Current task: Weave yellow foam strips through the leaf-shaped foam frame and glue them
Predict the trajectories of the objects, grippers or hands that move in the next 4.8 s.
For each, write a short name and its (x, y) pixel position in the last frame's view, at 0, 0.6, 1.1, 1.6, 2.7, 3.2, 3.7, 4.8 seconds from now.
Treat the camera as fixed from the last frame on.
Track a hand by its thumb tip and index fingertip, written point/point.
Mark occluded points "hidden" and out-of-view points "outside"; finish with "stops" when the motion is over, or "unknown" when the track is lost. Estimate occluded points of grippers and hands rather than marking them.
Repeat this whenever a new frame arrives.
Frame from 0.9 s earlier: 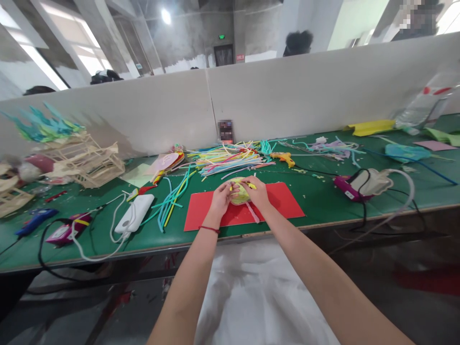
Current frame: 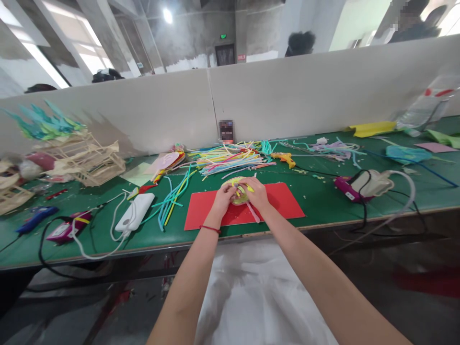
left hand: (239, 187)/(237, 188) (234, 184)/(235, 186) (241, 188)/(240, 194) (242, 193)/(243, 197) (240, 189)/(240, 196) (238, 188)/(239, 193) (237, 188)/(237, 194) (239, 186)/(234, 194)

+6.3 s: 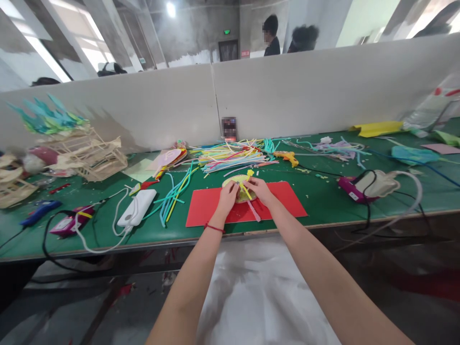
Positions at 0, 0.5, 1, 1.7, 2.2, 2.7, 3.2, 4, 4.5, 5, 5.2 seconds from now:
left hand: (238, 184)/(237, 192) (241, 187)/(241, 195) (236, 184)/(237, 192) (242, 188)/(243, 181) (241, 187)/(242, 184) (240, 187)/(241, 184) (241, 186)/(241, 180) (237, 186)/(238, 193) stops

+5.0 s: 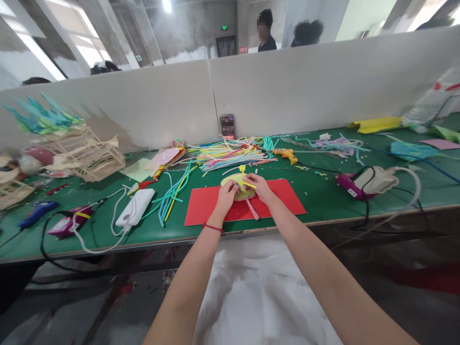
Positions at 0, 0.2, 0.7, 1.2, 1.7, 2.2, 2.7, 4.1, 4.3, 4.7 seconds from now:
yellow strip with a knotted flower-like end: (243, 178) (244, 179) (243, 181) (245, 180) (245, 181) (247, 180) (247, 180) (252, 179) stops

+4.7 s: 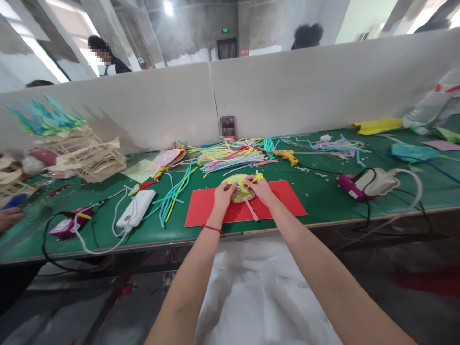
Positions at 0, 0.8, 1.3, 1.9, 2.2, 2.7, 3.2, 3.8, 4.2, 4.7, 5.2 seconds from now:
left hand: (236, 184)/(237, 187) (230, 179)/(239, 178) (235, 177)/(237, 173) (246, 174)/(249, 173) (245, 172)/(247, 176) (250, 183)/(250, 190) (249, 186)/(247, 191) (244, 181)/(246, 186) stops
right hand: (244, 180)/(244, 183) (243, 180)/(244, 182) (246, 177)/(244, 178) (250, 177)/(249, 175) (248, 175)/(248, 176) (248, 180)/(248, 179) stops

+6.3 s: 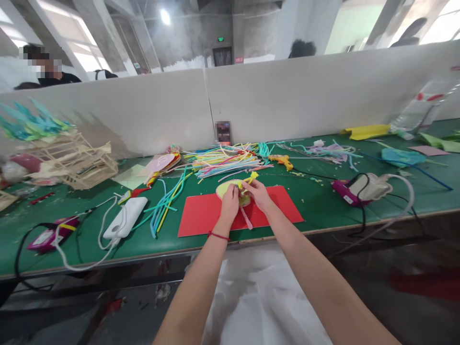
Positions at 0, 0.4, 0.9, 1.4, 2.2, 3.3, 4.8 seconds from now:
yellow strip with a knotted flower-like end: (249, 179) (247, 180) (246, 182) (246, 183) (247, 181) (248, 179) (241, 202)
right hand: (243, 184)/(243, 183) (242, 185)/(243, 185) (240, 186)/(241, 187) (239, 187)/(240, 188) (240, 186)/(243, 188) (243, 183)/(244, 184) (235, 191)/(239, 196)

